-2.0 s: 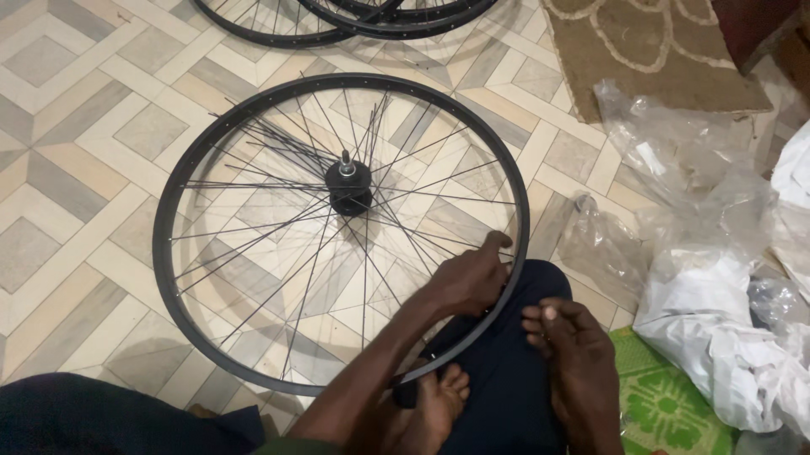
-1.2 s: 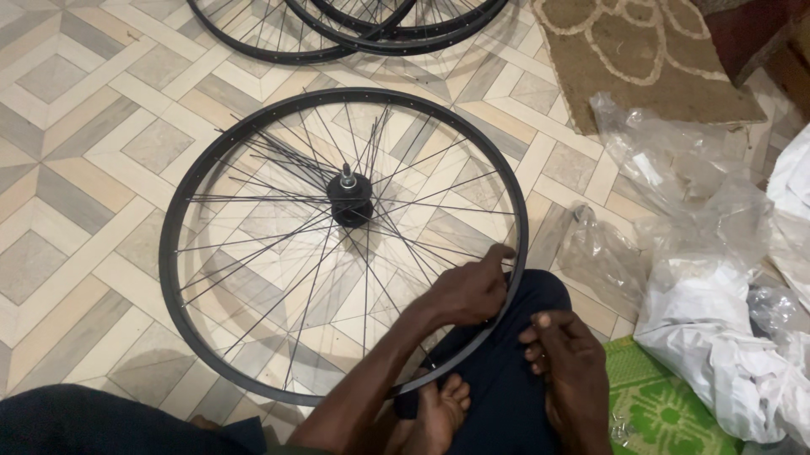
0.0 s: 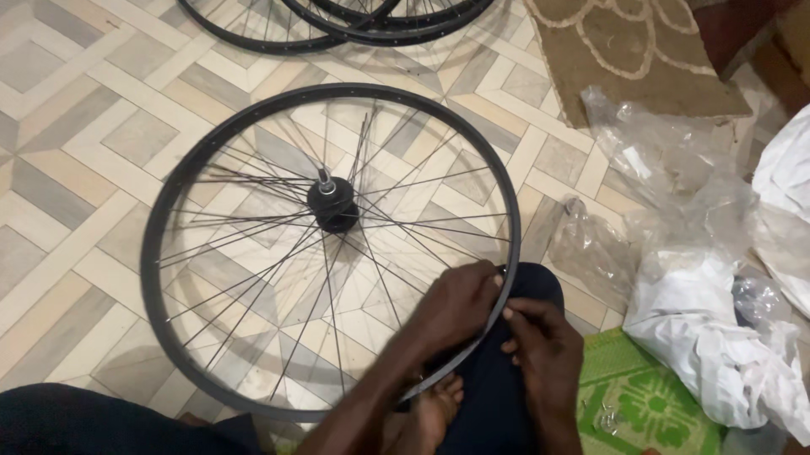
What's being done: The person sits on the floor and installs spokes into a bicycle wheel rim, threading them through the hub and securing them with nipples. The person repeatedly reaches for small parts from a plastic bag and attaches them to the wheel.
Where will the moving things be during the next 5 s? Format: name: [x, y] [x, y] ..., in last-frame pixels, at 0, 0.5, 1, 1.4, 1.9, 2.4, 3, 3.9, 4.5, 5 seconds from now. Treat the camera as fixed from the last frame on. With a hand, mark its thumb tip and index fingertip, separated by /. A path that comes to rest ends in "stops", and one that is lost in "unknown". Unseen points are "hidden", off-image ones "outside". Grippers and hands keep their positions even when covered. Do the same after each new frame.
left hand: [500, 284]/[495, 285] [487, 285]/[493, 277] [487, 286]/[493, 277] [496, 285]/[498, 263] [492, 282]/[495, 244] [491, 287]/[496, 246] [316, 223]/[306, 207] [356, 237]/[359, 239] [341, 244]/[368, 245] [411, 260]/[376, 250]
right hand: [509, 314]/[512, 306] [506, 309]/[510, 305] [503, 306]/[509, 300] [505, 309]/[507, 298] [505, 307]/[506, 299] [503, 307]/[505, 299] [587, 326]/[586, 306] [533, 328]/[530, 308] [492, 332]/[488, 332] [506, 301]/[498, 306]

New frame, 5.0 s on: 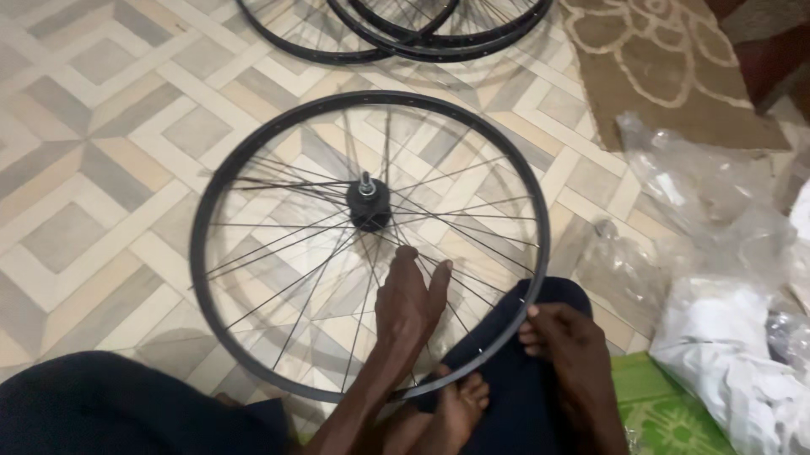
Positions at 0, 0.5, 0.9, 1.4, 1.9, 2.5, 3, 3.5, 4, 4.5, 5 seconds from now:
left hand: [447, 264]/[413, 252] [501, 316]/[502, 312] [502, 321]/[500, 322] [498, 318]/[501, 321] [497, 319]/[501, 321] [497, 319]/[501, 321] [507, 317]/[509, 297] [510, 314]/[520, 285] [507, 315]/[517, 288] [505, 335]/[507, 316] [523, 325]/[504, 314]
right hand: [536, 312]/[527, 318] [533, 336]/[530, 326] [513, 346]/[515, 338] [519, 336]/[525, 333] [517, 340]/[520, 336] [516, 334]/[522, 330] [530, 341]/[535, 330] [595, 443]/[661, 445] [600, 447]/[602, 417] [605, 451]/[607, 424] [661, 428]/[657, 418]

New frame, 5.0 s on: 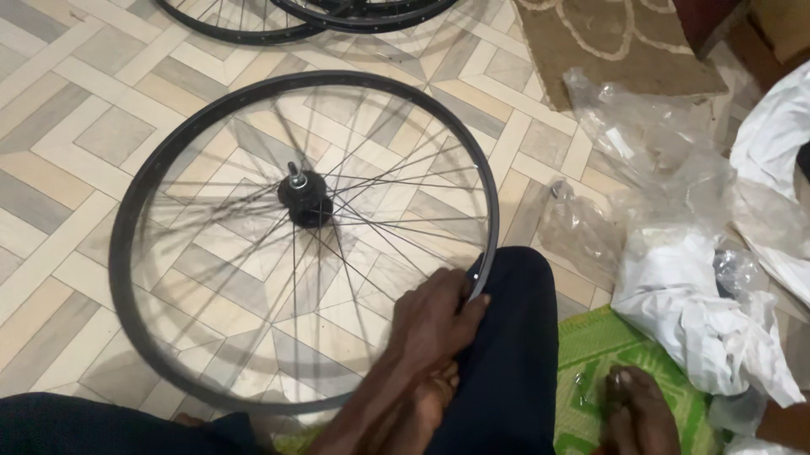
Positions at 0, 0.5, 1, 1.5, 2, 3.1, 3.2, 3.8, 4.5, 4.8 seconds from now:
black spoked bicycle wheel: [305, 235] [289, 250] [290, 252] [289, 251] [290, 251] [303, 248] stops
small silver spoke nipples: [619, 378] [535, 309] [494, 299] [504, 305] [504, 305] hidden hidden hidden hidden hidden
left hand: [483, 300]/[465, 291] [457, 270]/[465, 272] [452, 277]/[463, 274] [451, 277]/[460, 273] [470, 290]/[465, 266] [464, 279]/[467, 242] [463, 273]/[465, 244] [340, 241]/[338, 220] [271, 256]/[271, 233] [297, 243]/[308, 240]
right hand: [627, 373]/[623, 364] [548, 294]/[532, 290] [501, 295]/[496, 287] [476, 300]/[483, 293] [477, 294]/[482, 289] [508, 294]/[503, 287] [511, 288]/[503, 283] [498, 317]/[498, 314] [456, 311]/[461, 332] [475, 272]/[473, 286]

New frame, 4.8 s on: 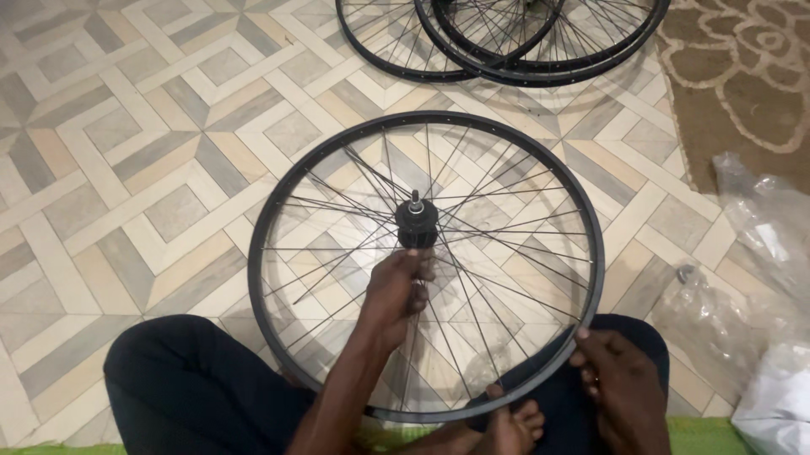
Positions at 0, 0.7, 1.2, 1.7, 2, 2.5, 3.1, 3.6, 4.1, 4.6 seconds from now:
black spoked bicycle wheel: [424, 260] [417, 260] [412, 260] stops
small silver spoke nipples: hidden hidden hidden hidden hidden hidden hidden hidden [605, 406] [603, 387]
left hand: [418, 257]/[426, 257] [489, 274]/[470, 277] [535, 311]/[529, 301] [566, 340]/[555, 354] [563, 343]/[555, 353] [566, 346]/[565, 329] [566, 337]/[568, 324] stops
right hand: [583, 335]/[575, 349] [588, 352]/[582, 359] [587, 369]/[585, 362] [571, 366]/[575, 363] [574, 366]/[575, 361] [573, 361]/[571, 358] [569, 364]/[568, 361] [568, 366]/[568, 361] [613, 361]/[601, 354] [614, 378]/[603, 368]

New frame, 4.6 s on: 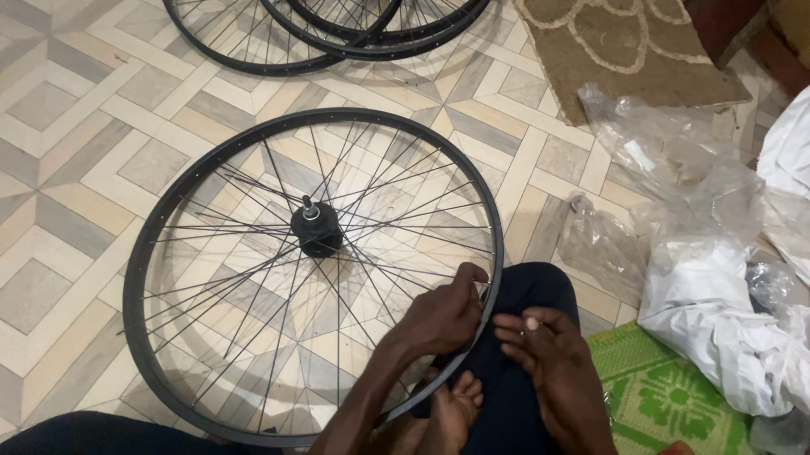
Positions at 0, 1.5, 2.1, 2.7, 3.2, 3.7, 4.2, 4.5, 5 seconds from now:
small silver spoke nipples: [523, 332] [509, 333] [504, 325] [503, 330] [503, 334] [502, 333] [501, 332] [503, 329] hidden
left hand: [479, 297]/[480, 279] [464, 315]/[467, 309] [466, 310]/[465, 299] [471, 310]/[478, 285] [469, 306]/[475, 279] [472, 307]/[476, 271] [472, 305]/[478, 275] [473, 307]/[478, 278] [307, 253]/[291, 234]
right hand: [529, 322]/[520, 314] [487, 332]/[486, 329] [489, 326]/[494, 319] [485, 329]/[481, 326] [485, 330]/[485, 322] [486, 327]/[483, 321] [486, 329]/[486, 320] [488, 328]/[486, 317] [504, 338]/[504, 325]

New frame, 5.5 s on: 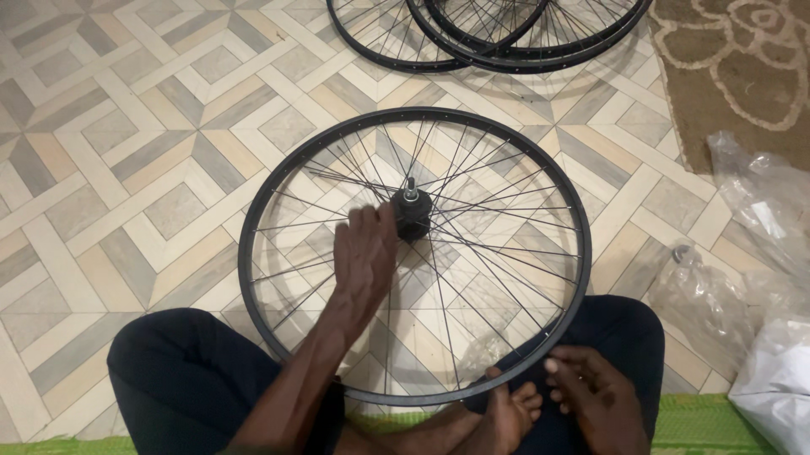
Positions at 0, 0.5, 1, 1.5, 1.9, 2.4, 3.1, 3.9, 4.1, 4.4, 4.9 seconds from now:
left hand: [381, 237]/[385, 218] [413, 248]/[418, 245] [425, 242]/[431, 244] [408, 251]/[422, 249] [450, 264]/[466, 254] [489, 282]/[472, 268] [535, 315]/[528, 313] [539, 325]/[525, 319] [538, 326]/[522, 321] [540, 328]/[525, 327] [546, 331]/[545, 314]
right hand: [556, 367]/[552, 362] [547, 361]/[542, 370] [576, 322]/[570, 334] [577, 326]/[578, 326] [580, 336]/[577, 331] [569, 351]/[567, 342] [557, 355]/[559, 348] [557, 354]/[566, 347] [559, 355]/[567, 349] [559, 355]/[564, 346] [557, 351]/[555, 342]

